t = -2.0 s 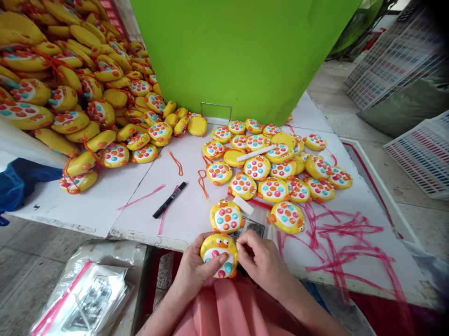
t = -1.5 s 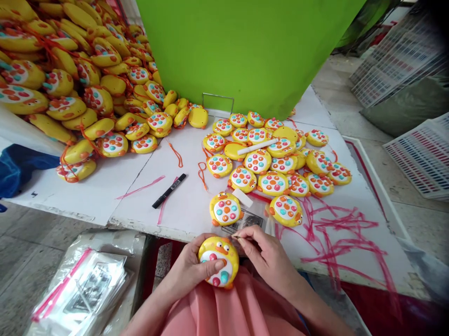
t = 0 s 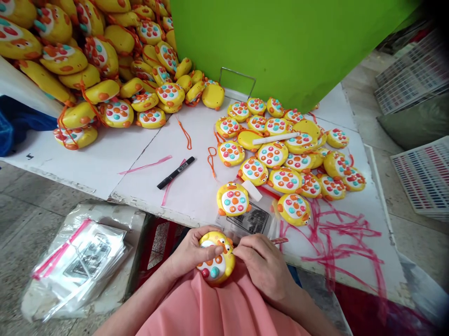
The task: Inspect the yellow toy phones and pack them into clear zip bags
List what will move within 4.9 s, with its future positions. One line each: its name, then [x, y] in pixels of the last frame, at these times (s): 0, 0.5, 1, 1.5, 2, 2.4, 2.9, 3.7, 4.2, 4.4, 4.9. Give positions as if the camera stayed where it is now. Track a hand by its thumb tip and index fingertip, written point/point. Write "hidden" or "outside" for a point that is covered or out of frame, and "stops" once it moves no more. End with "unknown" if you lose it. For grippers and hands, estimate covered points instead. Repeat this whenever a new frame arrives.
right hand: [243, 254]/[233, 255] [243, 257]/[233, 259] [244, 254]/[233, 257] [243, 253]/[232, 256] [245, 259]/[239, 261] stops

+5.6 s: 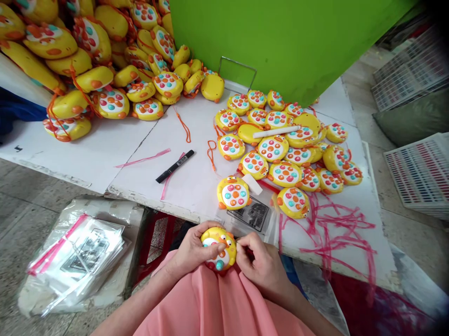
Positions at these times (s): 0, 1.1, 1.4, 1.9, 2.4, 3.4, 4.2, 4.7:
left hand: [227, 247]/[223, 231] [228, 253]/[226, 238] [227, 253]/[227, 240] [227, 254]/[227, 241] [226, 254]/[228, 240] [228, 255]/[228, 238] [223, 253]/[222, 235] [225, 248]/[223, 233]
right hand: [242, 246]/[240, 250] [235, 236]/[233, 242] [234, 237]/[232, 242] [234, 238]/[232, 242] [234, 237]/[233, 244] [234, 236]/[232, 243] [237, 241]/[234, 244] [244, 253]/[242, 258]

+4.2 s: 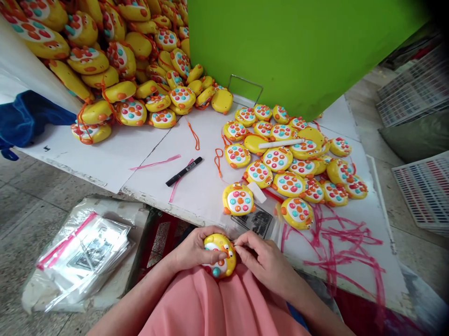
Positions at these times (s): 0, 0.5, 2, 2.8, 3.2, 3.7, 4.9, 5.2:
thin red-handled tool: [236, 245] hidden hidden hidden hidden hidden hidden [284, 243]
right hand: [240, 247]/[238, 250] [247, 259]/[245, 264] [246, 255]/[244, 257] [246, 253]/[239, 255] [246, 248]/[242, 253] [247, 249]/[243, 254] [249, 246]/[243, 251] [247, 251]/[240, 254]

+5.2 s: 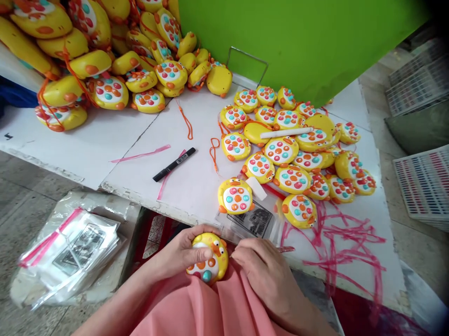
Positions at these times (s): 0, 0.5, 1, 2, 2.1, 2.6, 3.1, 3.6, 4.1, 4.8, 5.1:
thin red-handled tool: [285, 249] [291, 237] hidden hidden hidden hidden hidden hidden hidden hidden hidden
left hand: [215, 251]/[220, 237] [220, 238]/[222, 238] [220, 230]/[226, 235] [219, 231]/[224, 235] stops
right hand: [243, 258]/[234, 259] [244, 256]/[237, 260] [240, 246]/[236, 255] [240, 245]/[235, 256] [240, 245]/[235, 256] [241, 247]/[235, 258] [240, 249]/[235, 258] stops

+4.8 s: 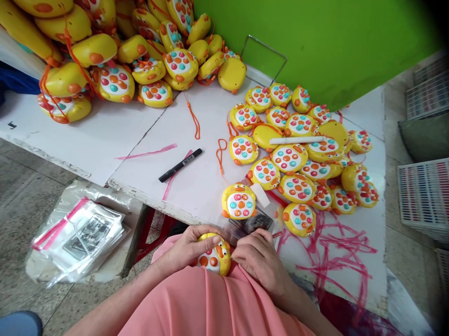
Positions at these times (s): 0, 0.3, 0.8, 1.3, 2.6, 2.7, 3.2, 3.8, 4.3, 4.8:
left hand: [221, 239]/[223, 240] [221, 238]/[225, 239] [222, 240]/[224, 240] [221, 239]/[224, 239] [223, 243]/[225, 242] [222, 242]/[224, 241] [221, 239]/[223, 237] [223, 264]/[213, 239] stops
right hand: [238, 256]/[235, 262] [238, 255]/[234, 262] [237, 258]/[233, 263] [239, 255]/[233, 260] [238, 262]/[232, 268] [236, 265]/[231, 271] [240, 255]/[238, 259] [233, 250]/[230, 254] [231, 245]/[229, 251] [234, 246]/[229, 252]

